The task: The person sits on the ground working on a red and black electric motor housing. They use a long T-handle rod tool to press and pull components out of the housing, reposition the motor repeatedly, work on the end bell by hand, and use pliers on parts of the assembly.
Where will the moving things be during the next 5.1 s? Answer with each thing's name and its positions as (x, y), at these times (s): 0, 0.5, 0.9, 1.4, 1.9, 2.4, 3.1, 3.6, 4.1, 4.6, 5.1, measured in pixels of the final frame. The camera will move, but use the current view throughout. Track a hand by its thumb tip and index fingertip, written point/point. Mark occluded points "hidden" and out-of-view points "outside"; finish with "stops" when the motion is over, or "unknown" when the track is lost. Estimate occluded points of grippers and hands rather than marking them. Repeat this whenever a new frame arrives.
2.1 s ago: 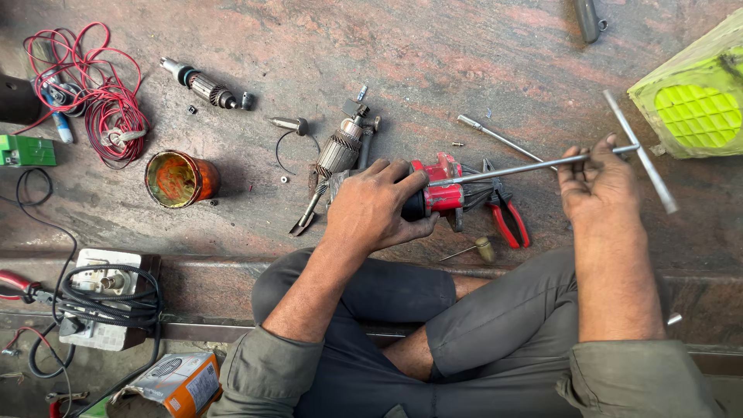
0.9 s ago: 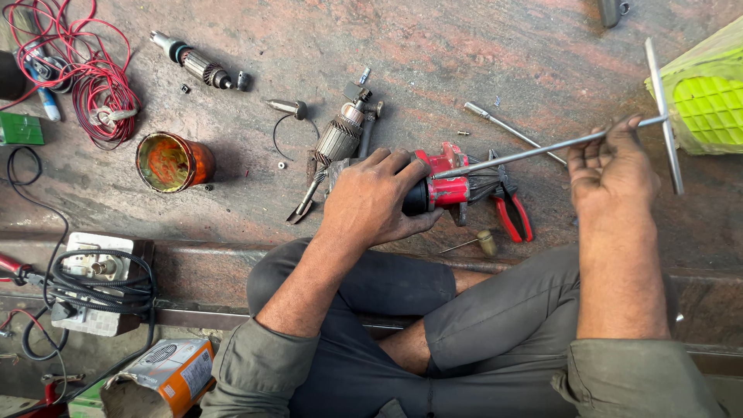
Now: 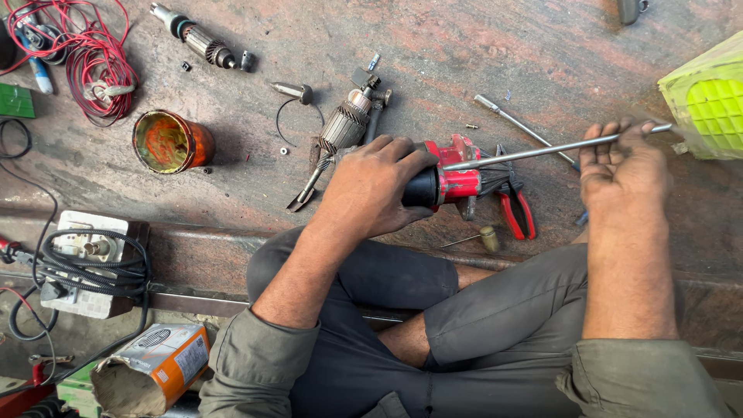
silver T-handle socket wrench: (562, 147) (578, 150) (560, 118) (523, 125) stops
left hand: (427, 215)/(430, 160) (418, 213)/(427, 159) (405, 212)/(416, 158) (407, 216)/(411, 156) (400, 223)/(401, 159) (402, 223)/(399, 160) (400, 223)/(399, 167) (409, 222)/(412, 154) (408, 215)/(408, 168) (406, 216)/(414, 163) (411, 214)/(415, 160)
right hand: (637, 127)/(636, 124) (672, 151)/(645, 134) (638, 141)/(612, 132) (520, 124)/(505, 122) (478, 166)/(481, 144) (472, 183)/(476, 151) (472, 193)/(477, 157) (474, 187)/(476, 155) (475, 182)/(462, 162) (447, 223)/(442, 170) (435, 227)/(438, 146)

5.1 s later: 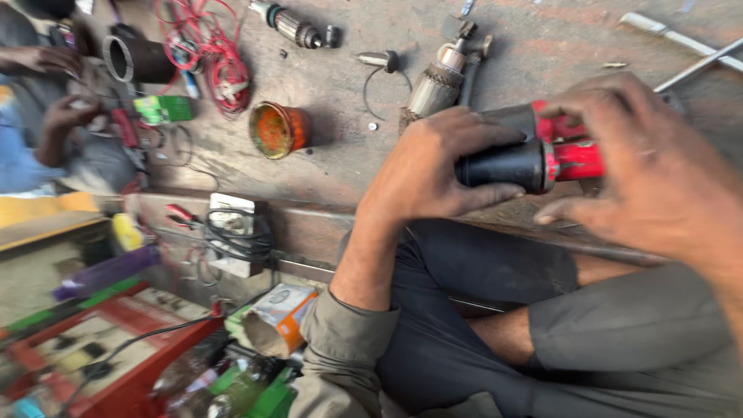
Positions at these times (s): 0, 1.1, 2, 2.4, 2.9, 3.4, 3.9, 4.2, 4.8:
red and black starter motor: (532, 149) (542, 147) (480, 176) (534, 155) (533, 145) (533, 146) (530, 147) (529, 145) (539, 165)
small brass-coloured bolt: (614, 65) (614, 65) (614, 65) (614, 65) (626, 90) (642, 127) (647, 153) (673, 153) hidden
left hand: (507, 199)/(514, 131) (479, 113)/(452, 88) (489, 153)/(468, 112) (511, 203)/(523, 126) (505, 210)/(515, 137) (511, 208)/(513, 140) (500, 209)/(521, 133) (514, 207)/(516, 134) (503, 238)/(521, 164)
right hand: (541, 214)/(549, 108) (585, 181)/(593, 119) outside (661, 51)/(656, 27) (624, 70)/(609, 61) (641, 144)/(636, 124) (658, 164)/(654, 148) (586, 182)/(613, 136) (610, 254)/(614, 191)

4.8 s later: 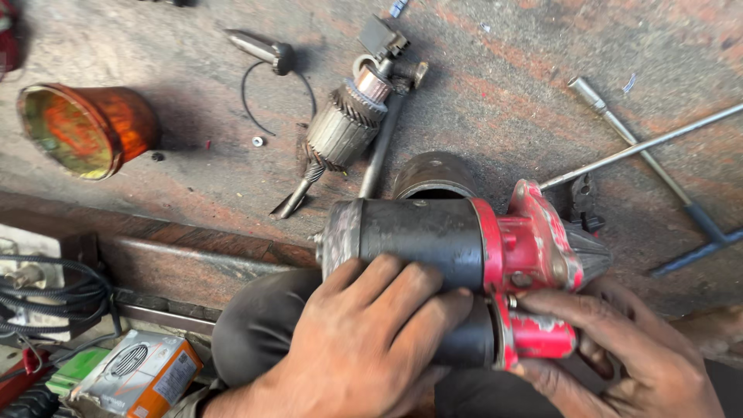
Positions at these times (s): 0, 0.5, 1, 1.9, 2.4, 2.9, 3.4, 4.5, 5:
red and black starter motor: (470, 261) (469, 265) (476, 254) (476, 273) (471, 271) (476, 275) (478, 258) (487, 259) (489, 269)
left hand: (431, 377)/(461, 300) (437, 366)/(463, 290) (475, 374)/(465, 294) (488, 333)/(498, 278) (487, 326)/(502, 270) (480, 311)/(482, 259) (460, 278)/(455, 217) (480, 296)/(488, 228) (489, 301)/(498, 230)
right hand: (526, 364)/(537, 297) (537, 367)/(543, 304) (516, 343)/(532, 278) (516, 242)/(506, 215) (515, 238)/(508, 215) (503, 184)/(491, 164) (450, 153)/(445, 126) (509, 174)/(496, 154) (523, 160)/(512, 138)

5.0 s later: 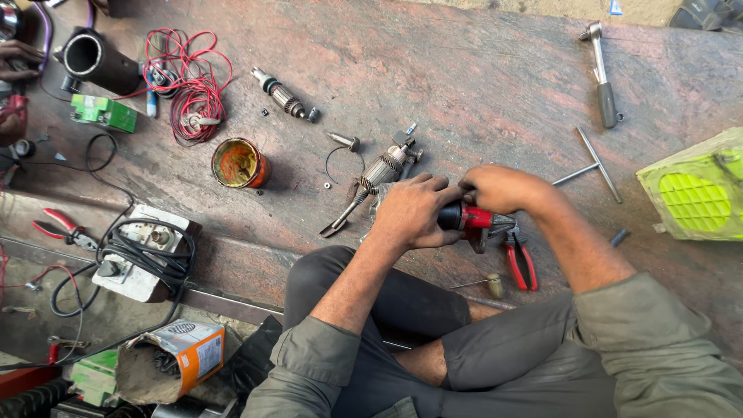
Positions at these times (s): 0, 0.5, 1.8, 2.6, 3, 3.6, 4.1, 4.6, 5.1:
silver T-handle socket wrench: (563, 180) (563, 180) (563, 180) (563, 180) (541, 192) (574, 223) (550, 223) stops
small brass-coloured bolt: hidden hidden (511, 168) (529, 159) hidden hidden hidden hidden hidden
right hand: (474, 199)/(468, 192) (467, 207)/(463, 203) (510, 176)/(496, 169) (519, 157)/(532, 154) (569, 163)/(580, 168) (629, 230)/(619, 227) (604, 222)/(595, 225) (589, 229)/(589, 220) (592, 226)/(592, 224)

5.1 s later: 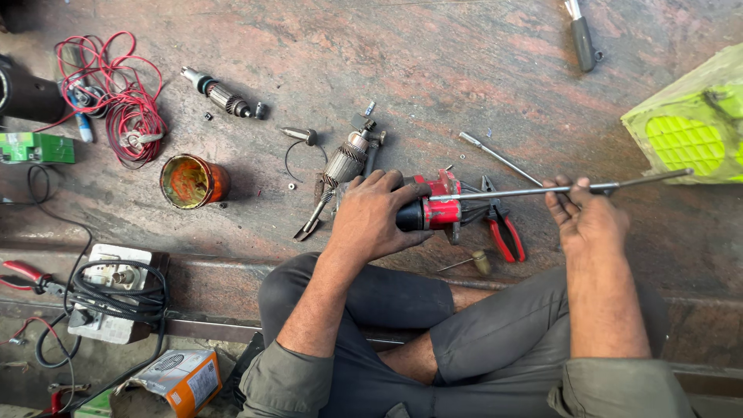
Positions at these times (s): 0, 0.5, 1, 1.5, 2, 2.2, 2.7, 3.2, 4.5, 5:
silver T-handle socket wrench: (528, 192) (527, 190) (532, 189) (537, 193) (538, 196) (543, 196) (537, 204) stops
right hand: (576, 186)/(576, 184) (578, 186)/(610, 174) (630, 166)/(632, 158) (634, 193)/(626, 183) (624, 182)/(626, 171) (628, 187)/(618, 175) (618, 192)/(600, 177) (612, 186)/(591, 204) (617, 185)/(622, 224) (615, 189)/(612, 214)

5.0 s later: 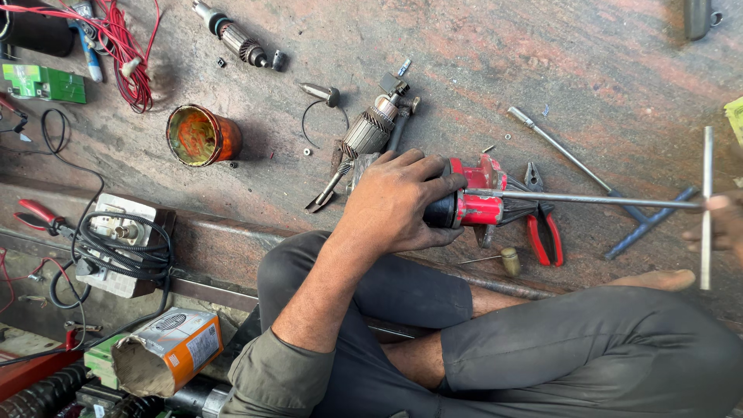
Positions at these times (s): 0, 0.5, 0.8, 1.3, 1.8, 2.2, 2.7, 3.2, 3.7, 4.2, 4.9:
red and black starter motor: (452, 195) (452, 195) (452, 194) (452, 196) (452, 194) (451, 194) (449, 192) (447, 193) (449, 192) (451, 186) (461, 212)
silver T-handle socket wrench: (586, 199) (592, 200) (581, 205) (592, 201) (588, 204) (589, 203) (654, 178) (723, 224) stops
small dark screw: (489, 147) (489, 147) (489, 147) (489, 147) (489, 147) (489, 147) (489, 147) (489, 147) (489, 147) (487, 164) (484, 187)
left hand: (453, 236)/(460, 180) (453, 238)/(460, 180) (451, 237)/(461, 182) (451, 235)/(459, 182) (450, 234)/(458, 180) (451, 234)/(458, 181) (453, 233)/(457, 183) (460, 233)/(453, 179) (460, 233)/(455, 177) (464, 224)/(456, 168) (483, 251)/(494, 200)
right hand: (689, 193)/(677, 221) (683, 198)/(673, 211) (674, 201)/(665, 202) (668, 199)/(661, 186) (675, 210)/(664, 164) (674, 220)/(673, 187) (696, 233)/(689, 205) (637, 186)/(628, 159) (511, 147)/(507, 139) (484, 184)/(474, 154) (502, 196)/(497, 185)

